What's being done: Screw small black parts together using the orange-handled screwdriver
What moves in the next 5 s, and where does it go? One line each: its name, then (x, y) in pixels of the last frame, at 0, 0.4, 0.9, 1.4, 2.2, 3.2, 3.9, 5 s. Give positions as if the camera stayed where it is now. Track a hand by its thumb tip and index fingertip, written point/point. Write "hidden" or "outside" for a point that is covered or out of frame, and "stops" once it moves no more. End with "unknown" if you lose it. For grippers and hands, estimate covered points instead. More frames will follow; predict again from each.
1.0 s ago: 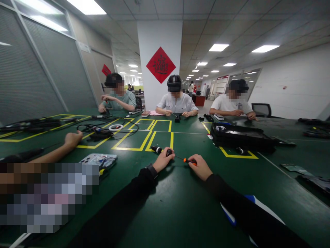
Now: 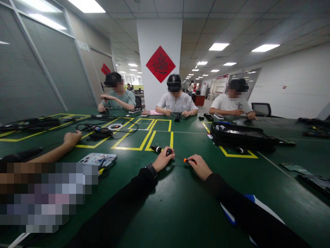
right hand: (190, 161)/(188, 162) (190, 164)/(188, 161) (189, 163)/(188, 161) (190, 161)/(187, 160) (189, 163)/(189, 160) (187, 161)/(184, 156) (189, 163)/(187, 160) (188, 164)/(188, 161)

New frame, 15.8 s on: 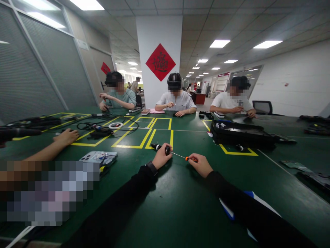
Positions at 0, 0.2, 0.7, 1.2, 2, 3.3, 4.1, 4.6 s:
orange-handled screwdriver: (187, 158) (188, 159) (188, 158) (187, 161) (190, 160) (190, 160) (184, 165) (187, 167)
black plastic part: (168, 150) (168, 152) (172, 155) (170, 151) (186, 151) (263, 157) stops
left hand: (172, 154)/(172, 148) (173, 156)/(173, 150) (177, 161)/(176, 155) (173, 147)/(174, 145) (178, 165)/(177, 161) (176, 159)/(177, 159) (183, 158)/(184, 158) (185, 157)/(185, 160)
right hand: (191, 160)/(189, 161) (190, 161)/(188, 162) (190, 162)/(191, 160) (187, 161)/(187, 156) (189, 157)/(188, 147) (263, 158)/(270, 153) (182, 167)/(185, 164) (187, 159)/(185, 159)

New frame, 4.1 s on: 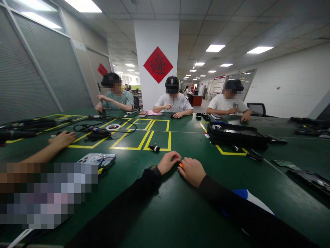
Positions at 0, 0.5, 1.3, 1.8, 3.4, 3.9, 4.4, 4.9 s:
left hand: (180, 159)/(181, 159) (182, 158)/(182, 160) (186, 165)/(186, 164) stops
right hand: (179, 167)/(182, 165) (184, 159)/(182, 160) (252, 154)/(251, 153) (254, 154)/(253, 153) (250, 157)/(252, 153) (251, 157)/(252, 155) (251, 157)/(252, 154) (252, 156)/(256, 151)

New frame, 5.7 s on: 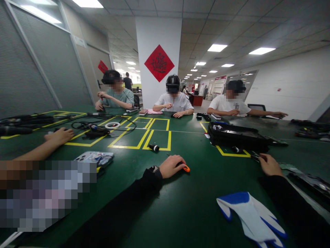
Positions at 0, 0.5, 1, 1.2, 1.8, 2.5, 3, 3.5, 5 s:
orange-handled screwdriver: (186, 168) (186, 168) (176, 163) (180, 161) (187, 156) (193, 154) (187, 160) (182, 162) (185, 159)
black part with white ring: (154, 147) (154, 147) (156, 149) (158, 148) (171, 156) (180, 156) (170, 155) (166, 154) (168, 153)
left hand: (186, 165)/(186, 165) (175, 154)/(176, 149) (160, 152)/(158, 144) (161, 152)/(159, 146) (173, 161)/(172, 154) (181, 161)/(181, 153) (168, 149)/(172, 151) (168, 150)/(170, 147) (173, 155)/(173, 153)
right hand: (259, 157)/(260, 155) (242, 141)/(243, 137) (179, 168)/(175, 159) (184, 165)/(179, 157) (183, 160)/(185, 162) (184, 161)/(185, 157) (188, 155)/(185, 164) (182, 163)/(182, 164) (187, 161)/(184, 160)

